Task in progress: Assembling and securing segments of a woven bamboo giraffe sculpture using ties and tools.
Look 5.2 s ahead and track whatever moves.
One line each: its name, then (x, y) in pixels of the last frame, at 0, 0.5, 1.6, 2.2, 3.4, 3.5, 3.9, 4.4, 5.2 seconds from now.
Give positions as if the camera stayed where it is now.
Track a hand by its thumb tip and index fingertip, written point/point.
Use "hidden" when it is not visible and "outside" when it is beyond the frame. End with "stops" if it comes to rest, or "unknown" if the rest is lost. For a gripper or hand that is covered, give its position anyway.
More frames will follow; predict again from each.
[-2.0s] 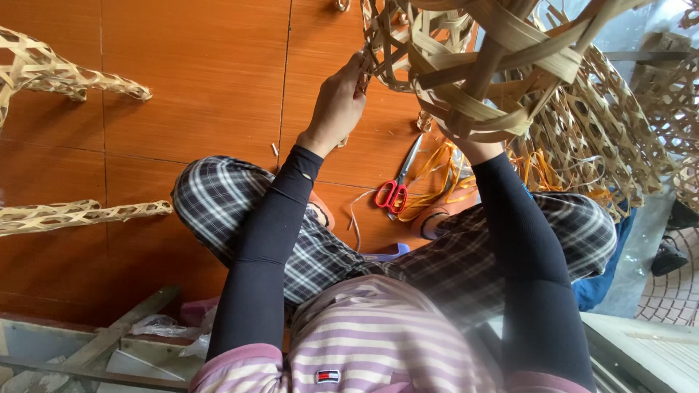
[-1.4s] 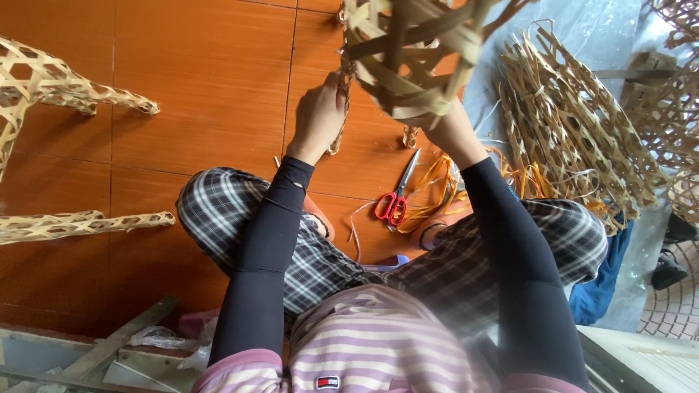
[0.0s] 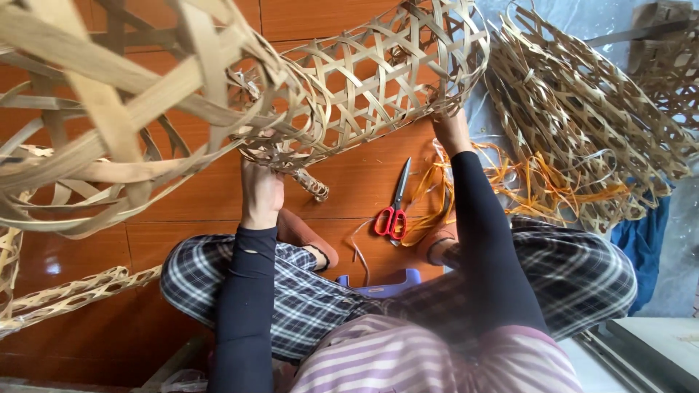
woven bamboo giraffe sculpture: (306, 98) (307, 88) (311, 143) (318, 90) (355, 105) (355, 109) (362, 111) (358, 98) (296, 180)
left hand: (272, 145)/(272, 129) (267, 133)/(274, 122) (261, 138)/(272, 118) (316, 164)/(326, 174) (330, 166)/(293, 120) (331, 165)/(295, 119) (329, 151)/(314, 118) (342, 165)/(278, 121) (322, 165)/(311, 132)
right hand: (432, 107)/(431, 100) (440, 123)/(443, 115) (427, 104)/(431, 97) (356, 185)/(350, 146) (364, 197)/(375, 161) (358, 199)/(361, 172) (357, 185)/(365, 161) (369, 194)/(390, 144) (157, 302)/(121, 311)

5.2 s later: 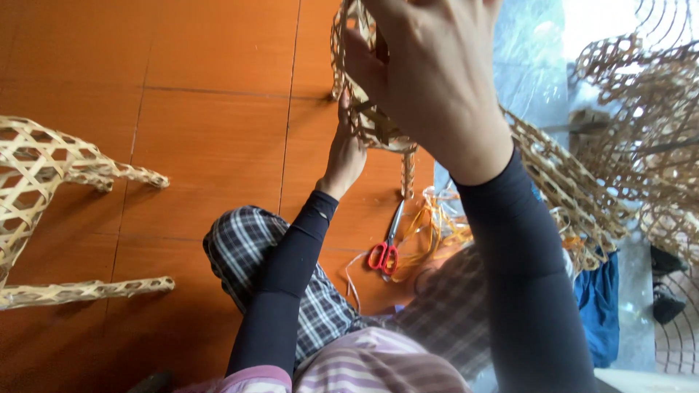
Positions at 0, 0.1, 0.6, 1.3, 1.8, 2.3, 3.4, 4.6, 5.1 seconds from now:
woven bamboo giraffe sculpture: (371, 87) (365, 93) (409, 113) (394, 128) (396, 128) (394, 124) (389, 110) (385, 90) (381, 69)
left hand: (359, 132)/(360, 96) (358, 130)/(354, 94) (355, 144)/(351, 113) (346, 134)/(343, 122) (350, 136)/(345, 123) (347, 135)/(344, 115) (341, 136)/(337, 114) (350, 133)/(347, 124) (379, 142)/(380, 132)
right hand: (352, 41)/(361, 8) (354, 45)/(375, 29) (449, 118)/(442, 116) (407, 132)/(397, 125) (410, 134)/(401, 127) (403, 136)/(400, 126) (405, 133)/(409, 125) (402, 139)/(410, 134) (372, 162)/(379, 149)

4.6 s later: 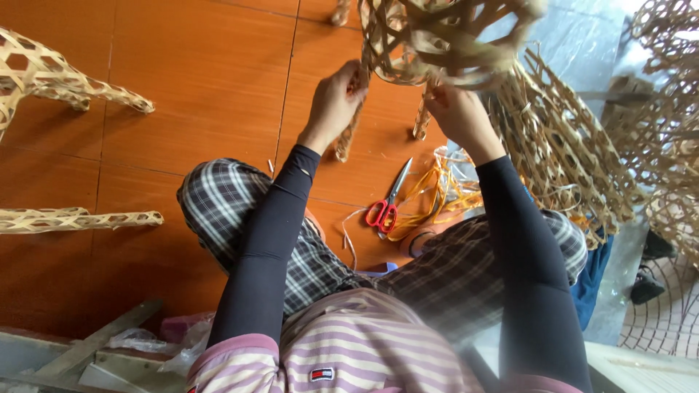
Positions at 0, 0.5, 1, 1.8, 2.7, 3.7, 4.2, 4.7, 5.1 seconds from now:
woven bamboo giraffe sculpture: (426, 38) (428, 8) (437, 4) (410, 28) (410, 28) (410, 28) (410, 28) (404, 23) (404, 28)
white plastic tie strip: (346, 233) (346, 233) (346, 233) (350, 226) (384, 158) (397, 179) (428, 104) (428, 113) (402, 108)
left hand: (367, 86)/(366, 74) (401, 102)/(404, 91) (404, 74)/(401, 67) (341, 75)/(346, 68) (389, 160)/(396, 125) (391, 159)/(395, 155) (371, 102)/(371, 88) (390, 97)/(394, 95) (394, 102)/(400, 103)
right hand: (427, 102)/(437, 96) (387, 123)/(397, 108) (388, 127)/(398, 108) (364, 221)/(367, 212) (376, 174)/(376, 176) (420, 173)/(419, 146) (470, 126)/(472, 125) (479, 123)/(478, 121) (436, 107)/(429, 106)

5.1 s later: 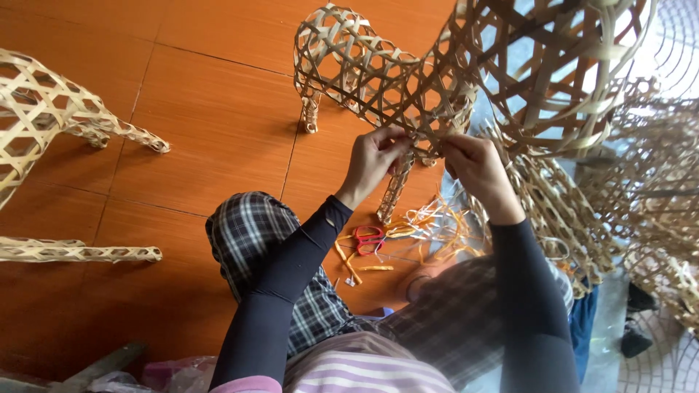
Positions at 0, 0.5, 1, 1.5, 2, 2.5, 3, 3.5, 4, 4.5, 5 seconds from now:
white plastic tie strip: (433, 142) (418, 144) (419, 142) (416, 147) (413, 142) (409, 142) (406, 144) (406, 141) (407, 152) (401, 150) (403, 139)
left hand: (405, 142)/(410, 143) (406, 139)/(416, 137) (406, 134)/(407, 135) (402, 134)/(408, 147) (399, 131)/(402, 146) (392, 129)/(396, 141) (393, 132)/(401, 142) (397, 131)/(399, 132) (394, 128)/(398, 144) (397, 127)/(404, 145) (398, 129)/(406, 141)
right hand: (444, 147)/(437, 146) (433, 141)/(435, 161) (434, 139)/(427, 154) (431, 142)/(415, 149) (425, 157)/(443, 137) (439, 147)/(446, 135) (414, 148)/(402, 142) (417, 141)/(403, 141) (408, 166)/(414, 137) (404, 147)/(411, 143) (404, 145)/(412, 141)

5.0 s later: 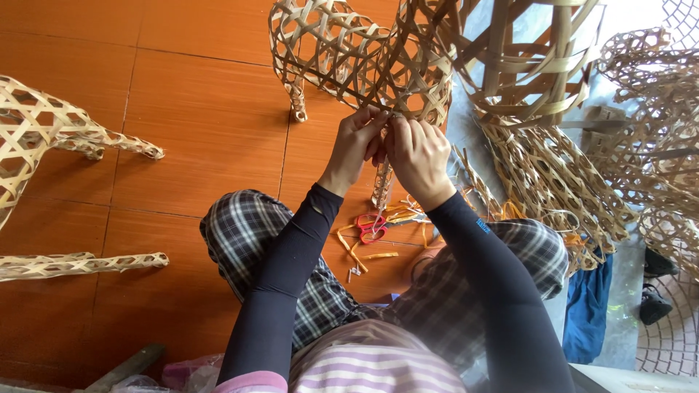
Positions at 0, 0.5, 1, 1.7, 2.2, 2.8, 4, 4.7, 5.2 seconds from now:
woven bamboo giraffe sculpture: (406, 63) (402, 70) (394, 72) (394, 72) (392, 77) (390, 79) (383, 85) (387, 91) (388, 89)
white plastic tie strip: (388, 122) (393, 121) (391, 132) (398, 132) (418, 137) (410, 151) (413, 147) (407, 148) (411, 161)
left hand: (381, 112)/(392, 125) (387, 122)/(398, 122) (392, 132)/(397, 117) (381, 145)/(378, 146) (414, 141)/(410, 137) (412, 155)/(409, 148) (399, 167)/(402, 165) (381, 163)/(393, 158) (407, 158)/(405, 150)
right hand: (389, 129)/(397, 124) (392, 133)/(402, 121) (396, 137)/(403, 134) (433, 121)/(440, 123) (426, 136)/(431, 134) (425, 146)/(423, 139) (422, 137)/(428, 132) (433, 155)/(429, 152) (410, 176)/(414, 174)

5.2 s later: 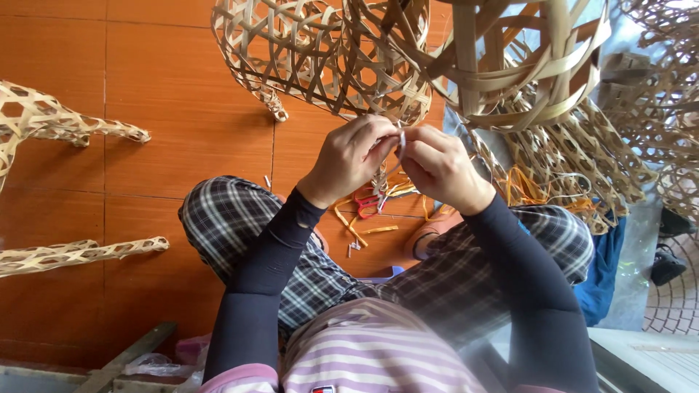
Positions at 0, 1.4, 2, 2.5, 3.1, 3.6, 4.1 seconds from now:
woven bamboo giraffe sculpture: (371, 60) (371, 56) (382, 39) (395, 38) (375, 17) (395, 46) (395, 37)
white plastic tie strip: (401, 142) (388, 121) (380, 129) (377, 130) (349, 73) (371, 127) (372, 136)
left hand: (395, 138)/(392, 130) (385, 132)/(369, 121) (396, 136)/(391, 123) (399, 131)/(394, 130) (360, 89)/(358, 85) (348, 83)/(345, 80) (264, 103)/(260, 97)
right hand: (401, 158)/(404, 156) (394, 134)/(390, 119) (402, 130)/(398, 121) (386, 170)/(383, 152) (361, 165)/(349, 145) (382, 191)/(382, 189) (331, 218)/(335, 219)

